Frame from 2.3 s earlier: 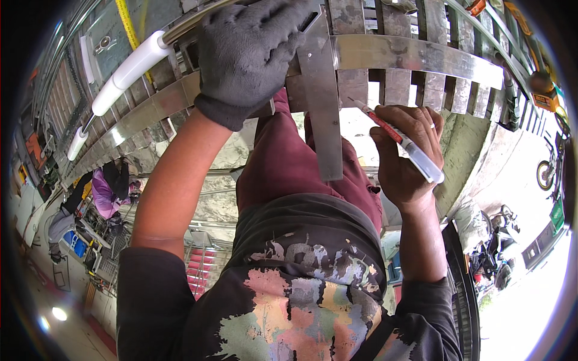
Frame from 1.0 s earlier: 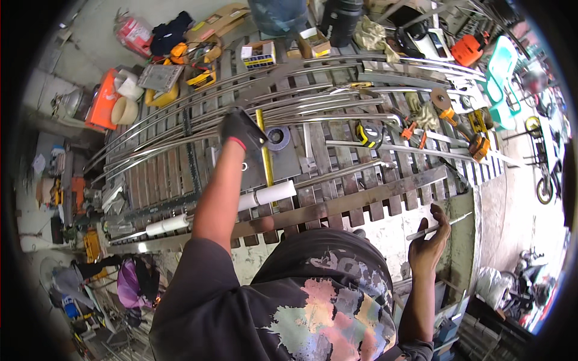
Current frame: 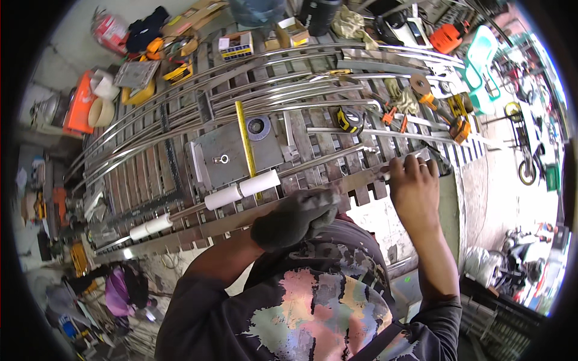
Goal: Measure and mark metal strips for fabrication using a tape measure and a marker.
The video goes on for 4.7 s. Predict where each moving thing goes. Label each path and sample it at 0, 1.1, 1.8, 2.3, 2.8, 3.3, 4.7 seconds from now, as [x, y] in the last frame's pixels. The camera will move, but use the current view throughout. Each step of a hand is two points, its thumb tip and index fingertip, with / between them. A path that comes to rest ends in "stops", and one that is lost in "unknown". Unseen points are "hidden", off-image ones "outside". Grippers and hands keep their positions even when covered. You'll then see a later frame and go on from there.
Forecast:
red and white marker: [397, 171] [346, 163] [235, 146] [221, 155] stops
steel tube with white foam sleeves: [203, 205] [203, 205] [203, 205] [213, 204] [217, 205] [201, 217] [191, 235]
left hand: [334, 204]/[332, 212] [322, 189]/[316, 183] [207, 212]/[192, 195] [193, 213]/[189, 198] [194, 215]/[194, 215] [182, 221]/[186, 221] [165, 246]/[162, 236]
right hand: [395, 173]/[397, 165] [367, 148]/[368, 145] [248, 146]/[254, 144] [331, 157]/[326, 150] [339, 166]/[333, 158] [328, 177]/[320, 170] [312, 202]/[308, 191]

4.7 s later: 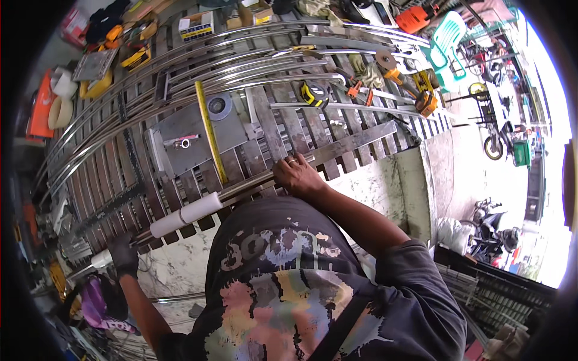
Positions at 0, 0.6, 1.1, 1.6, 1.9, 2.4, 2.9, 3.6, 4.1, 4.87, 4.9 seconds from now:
steel tube with white foam sleeves: [158, 230] [184, 216] [182, 214] [188, 211] [190, 210] [190, 210] [192, 211] [197, 209] [199, 209] [187, 214] [187, 214]
small steel elbow fitting: hidden [335, 124] [333, 144] [318, 159] [313, 159] [310, 162] stops
left hand: [134, 248]/[130, 237] [176, 201]/[163, 175] [309, 170]/[300, 150] [313, 169]/[309, 152] [314, 165]/[312, 154] [304, 167]/[299, 161] [308, 165]/[303, 158] [313, 165]/[309, 155] [312, 167]/[307, 157] [310, 166]/[303, 160] [310, 166]/[303, 160]
right hand: [280, 180]/[274, 169] [341, 127]/[337, 119] [329, 149]/[329, 136] [318, 163]/[315, 155] [317, 166]/[314, 153] [317, 166]/[312, 155] [318, 166]/[310, 158] [315, 167]/[309, 155] [322, 164]/[320, 155] [313, 163]/[311, 143] [313, 163]/[311, 143]

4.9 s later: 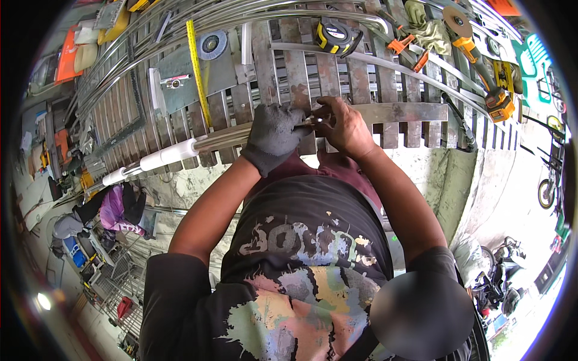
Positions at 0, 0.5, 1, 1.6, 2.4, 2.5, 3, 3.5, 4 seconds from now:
right hand: [315, 125]/[319, 99] [317, 122]/[322, 100] [319, 123]/[323, 102] [349, 128]/[356, 98] [355, 130]/[359, 108] stops

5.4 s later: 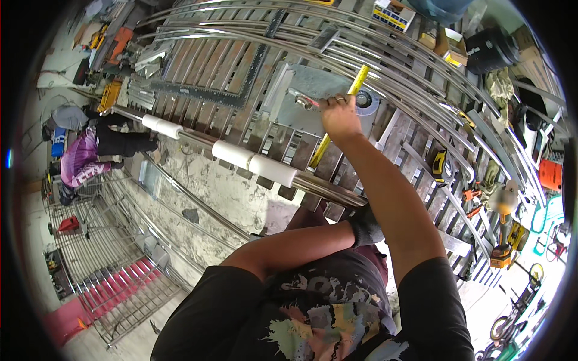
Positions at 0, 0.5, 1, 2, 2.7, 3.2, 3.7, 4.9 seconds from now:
red and white marker: [307, 99] [379, 173] [477, 340] [442, 243] [420, 224] [417, 222] [447, 244] [424, 248]
steel tube with white foam sleeves: [226, 152] [240, 158] [268, 167] [260, 163] [266, 165] [270, 168] [273, 169] [281, 173]
right hand: [327, 113]/[326, 109] [469, 170]/[469, 155] [483, 348]/[473, 344] [407, 252]/[418, 235] [396, 226]/[400, 226] [391, 234]/[397, 221] [431, 238]/[431, 228] [408, 235]/[412, 231]

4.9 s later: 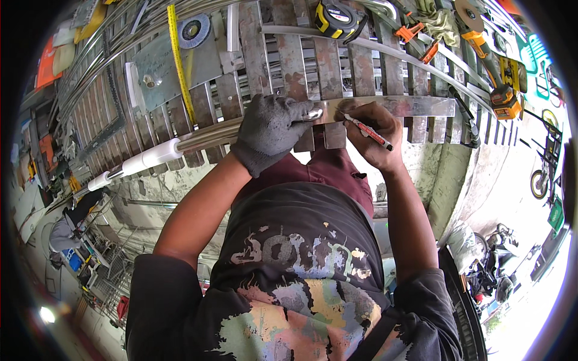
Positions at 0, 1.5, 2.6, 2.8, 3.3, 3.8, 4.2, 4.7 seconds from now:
red and white marker: [368, 131] [348, 125] [353, 125] [358, 122] [402, 129] [338, 116] [332, 108] [242, 54]
small steel elbow fitting: [314, 114] [314, 113] [315, 113] [315, 113] [315, 114] [315, 101] [318, 104] [217, 60]
left hand: [311, 124]/[318, 109] [307, 122]/[313, 110] [309, 120]/[314, 109] [309, 122]/[315, 109] [310, 121]/[316, 107] [306, 109]/[305, 94] [318, 120]/[317, 100] [311, 111]/[316, 99]
right hand: [348, 124]/[351, 116] [330, 125]/[338, 120] [331, 123]/[339, 120] [332, 116]/[339, 117] [394, 104]/[383, 97] [330, 111]/[326, 90] [331, 112]/[319, 91] [243, 58]/[227, 48]

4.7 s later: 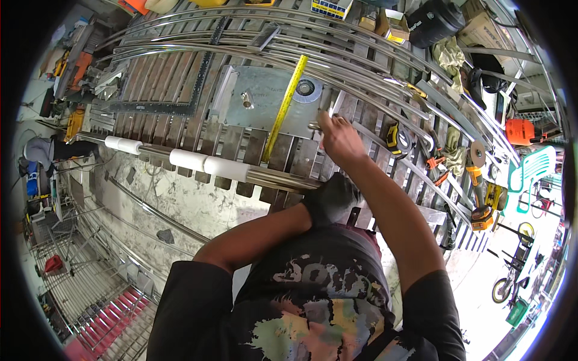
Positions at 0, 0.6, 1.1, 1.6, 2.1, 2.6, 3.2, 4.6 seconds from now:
red and white marker: [329, 131] [331, 131] [416, 187] [423, 224] [429, 220] [364, 198] hidden [407, 212]
steel tube with white foam sleeves: [188, 160] [189, 157] [189, 157] [189, 157] [189, 157] [186, 157] [190, 147] [200, 138]
yellow measuring tape strip: [284, 108] [284, 108] [287, 110] [367, 149] [388, 174] [315, 190] [314, 190] [362, 194]
small steel elbow fitting: [314, 125] [305, 107] stops
left hand: [352, 195]/[357, 188] [301, 171]/[308, 144] [287, 116]/[282, 99] [364, 163]/[371, 142] [330, 198]/[335, 174] [209, 158]/[197, 160] [168, 133]/[167, 147] [324, 193]/[329, 178]
right hand: [326, 134]/[322, 120] [331, 131]/[330, 117] [411, 172]/[422, 177] [412, 207]/[429, 211] [422, 209]/[426, 204] [361, 198]/[360, 184] [355, 188]/[355, 183] [394, 204]/[407, 200]

